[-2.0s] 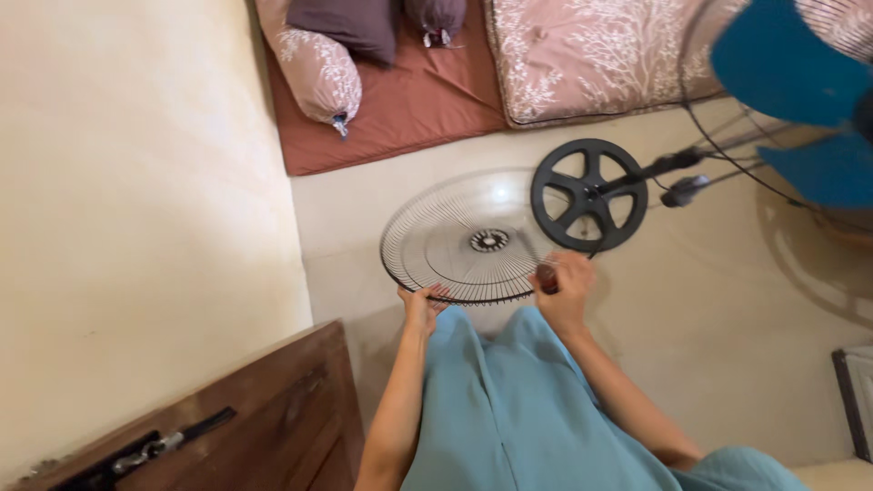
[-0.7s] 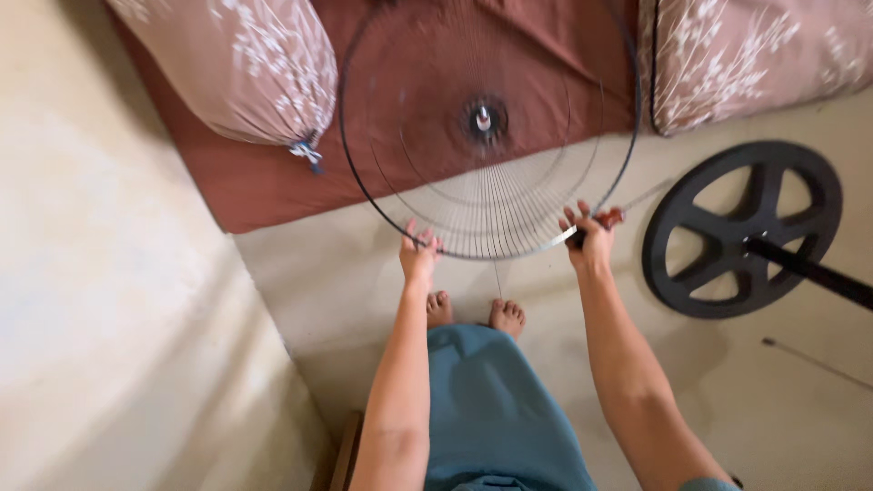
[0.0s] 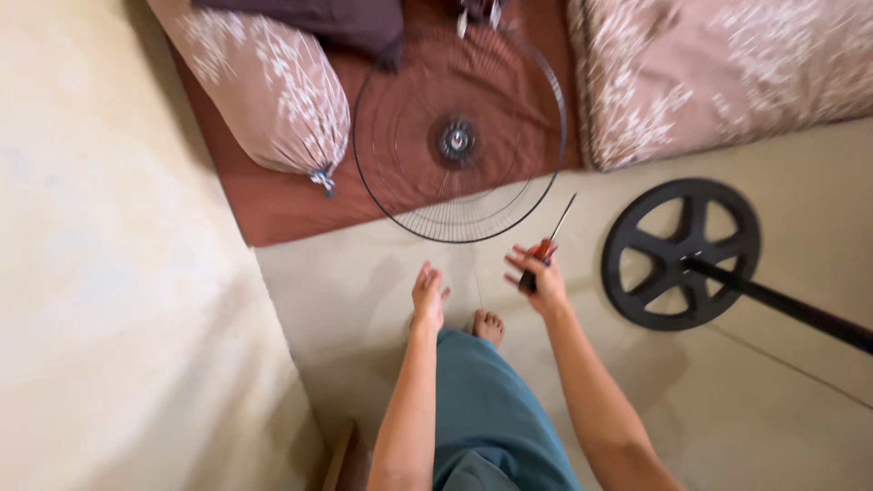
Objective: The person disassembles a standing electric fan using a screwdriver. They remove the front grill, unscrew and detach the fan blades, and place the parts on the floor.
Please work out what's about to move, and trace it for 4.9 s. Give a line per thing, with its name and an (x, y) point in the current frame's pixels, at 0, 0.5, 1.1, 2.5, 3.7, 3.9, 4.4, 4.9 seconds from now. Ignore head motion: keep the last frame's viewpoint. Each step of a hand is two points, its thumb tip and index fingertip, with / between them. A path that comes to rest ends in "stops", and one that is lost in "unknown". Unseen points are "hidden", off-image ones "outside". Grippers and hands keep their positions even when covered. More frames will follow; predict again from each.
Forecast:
red and black handled screwdriver: (544, 251) (593, 402) outside outside outside outside outside outside
standing fan with blue blades: (723, 277) (723, 277) (723, 277) outside hidden hidden outside outside
left hand: (438, 267)/(427, 255) (445, 380)/(448, 349) (603, 467)/(616, 444) outside outside outside unknown
right hand: (521, 259)/(531, 249) (553, 418)/(569, 394) outside outside outside outside outside outside

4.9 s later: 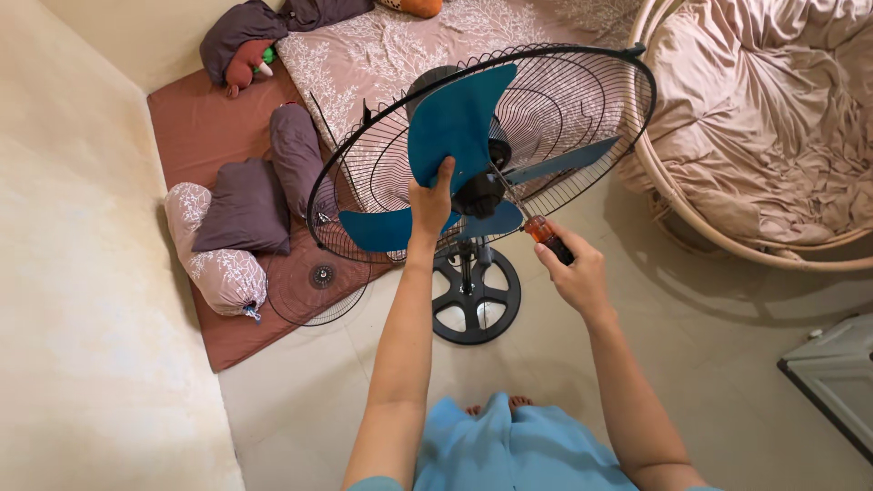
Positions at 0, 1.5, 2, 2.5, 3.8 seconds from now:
left hand: (450, 161)/(453, 175) (450, 162)/(454, 180) (459, 158)/(467, 175) (467, 155)/(470, 175) (459, 166)/(468, 182)
right hand: (538, 247)/(545, 223) (531, 246)/(544, 215) (556, 235)/(548, 224) (552, 244)/(563, 207) (543, 256)/(548, 231)

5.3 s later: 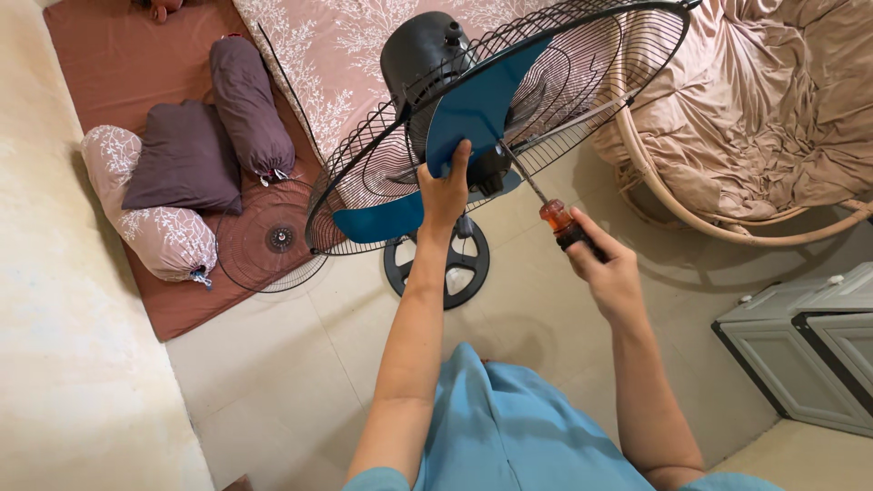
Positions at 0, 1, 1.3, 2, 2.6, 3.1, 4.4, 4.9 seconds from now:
red and black handled screwdriver: (554, 214) (535, 225) (512, 234) (484, 255) (508, 246) (538, 241) (541, 412) (493, 371)
standing fan with blue blades: (484, 166) (462, 170) (452, 172) (442, 189) (461, 179) (382, 169) stops
left hand: (465, 142)/(471, 154) (442, 155)/(433, 146) (412, 161)/(413, 144) (391, 171)/(398, 157) (428, 167)/(423, 167) (408, 217)/(396, 209) (425, 374)/(430, 374) (447, 358)/(451, 360)
right hand: (561, 251)/(567, 214) (537, 265)/(558, 226) (516, 275)/(521, 244) (487, 287)/(478, 267) (490, 280)/(508, 250) (521, 279)/(540, 246) (527, 406)/(532, 413) (482, 370)/(485, 369)

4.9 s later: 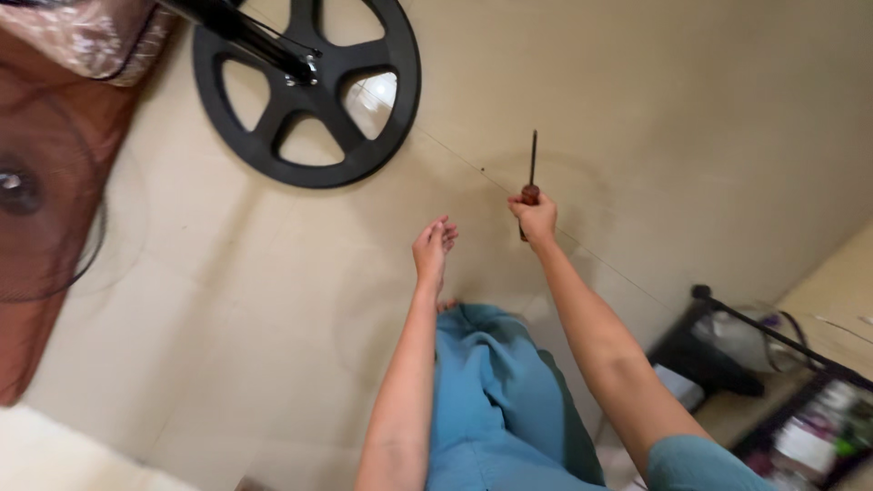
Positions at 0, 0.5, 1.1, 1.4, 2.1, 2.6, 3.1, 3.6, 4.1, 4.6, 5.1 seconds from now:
red and black handled screwdriver: (531, 192) (480, 162) (592, 314) outside outside outside outside outside outside outside outside
left hand: (439, 222)/(448, 215) (431, 182)/(439, 178) (524, 259)/(568, 262) (707, 409)/(776, 435) outside outside outside outside (755, 452)/(782, 461) (795, 467)/(773, 469) outside
right hand: (511, 202)/(515, 195) (480, 165)/(482, 160) (563, 336)/(583, 301) outside outside outside outside outside outside (823, 483)/(808, 486) (861, 487)/outside

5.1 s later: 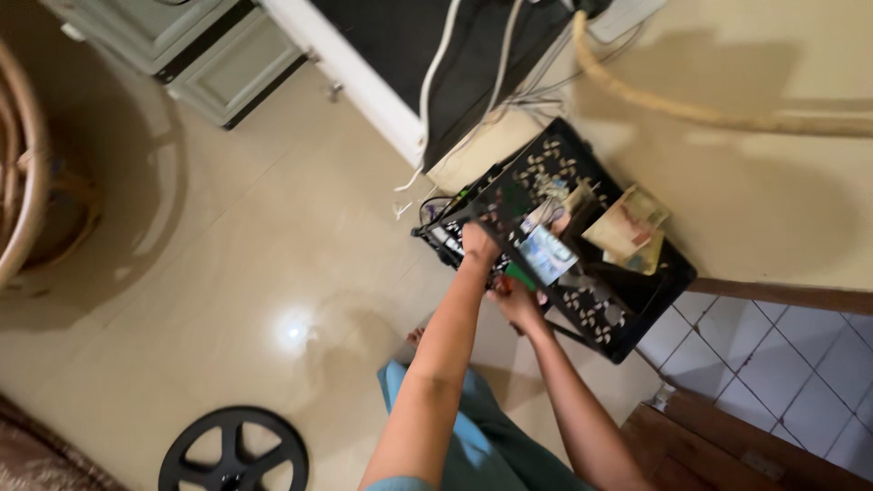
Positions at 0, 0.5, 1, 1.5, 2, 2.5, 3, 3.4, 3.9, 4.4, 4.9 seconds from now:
red and black handled screwdriver: (499, 285) (493, 304) (498, 337) outside outside outside (566, 405) (635, 344) (609, 340) outside outside
clear plastic jar: (506, 223) (488, 212) (394, 363) outside outside outside (452, 384) (507, 230) (537, 249) stops
green jar lid: (515, 222) (499, 209) (379, 372) outside outside outside (534, 484) (600, 368) (572, 364) outside outside
left hand: (509, 221)/(501, 205) (490, 234)/(475, 196) (413, 361)/(364, 330) outside outside outside (475, 415)/(403, 350) (534, 265)/(459, 209) (495, 264)/(424, 225) outside outside
right hand: (480, 285)/(496, 283) (482, 316)/(490, 304) (477, 348)/(486, 340) outside outside outside (542, 439)/(516, 364) (599, 363)/(606, 304) (568, 367)/(574, 300) outside/(376, 482) outside

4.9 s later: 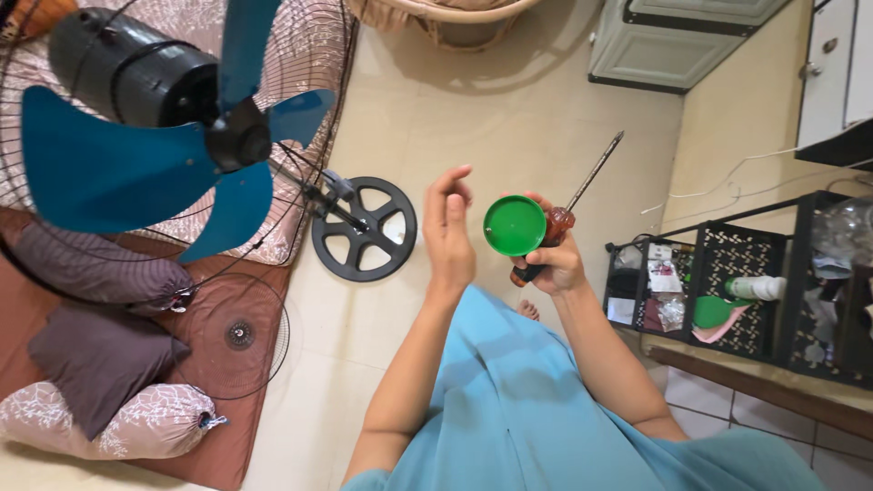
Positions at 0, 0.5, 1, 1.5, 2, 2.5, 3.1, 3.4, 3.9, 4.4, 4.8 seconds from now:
red and black handled screwdriver: (559, 221) (614, 215) (862, 163) (850, 159) (723, 126) (488, 128) (390, 144) (379, 136) (375, 129) (373, 135) (368, 137)
standing fan with blue blades: (239, 139) (239, 139) (239, 139) (239, 139) (239, 139) (239, 139) (280, 111) (283, 115) (281, 111) (277, 112) (273, 118)
green jar lid: (514, 225) (569, 182) outside outside outside hidden hidden hidden hidden hidden hidden
left hand: (465, 201)/(476, 168) (542, 194)/(547, 161) (795, 79)/(800, 59) (836, 76)/(832, 61) (686, 55)/(688, 57) (367, 166)/(373, 153) (286, 130)/(264, 105) (288, 120)/(269, 95) (285, 113)/(269, 89) stops
right hand: (532, 258)/(529, 197) (568, 224)/(586, 186) (819, 142)/(845, 136) (816, 138)/(831, 136) (690, 132)/(719, 115) (495, 147)/(482, 124) (399, 168)/(386, 132) (392, 160)/(377, 123) (390, 154)/(374, 113) (391, 151)/(378, 140) (385, 162)/(371, 119)

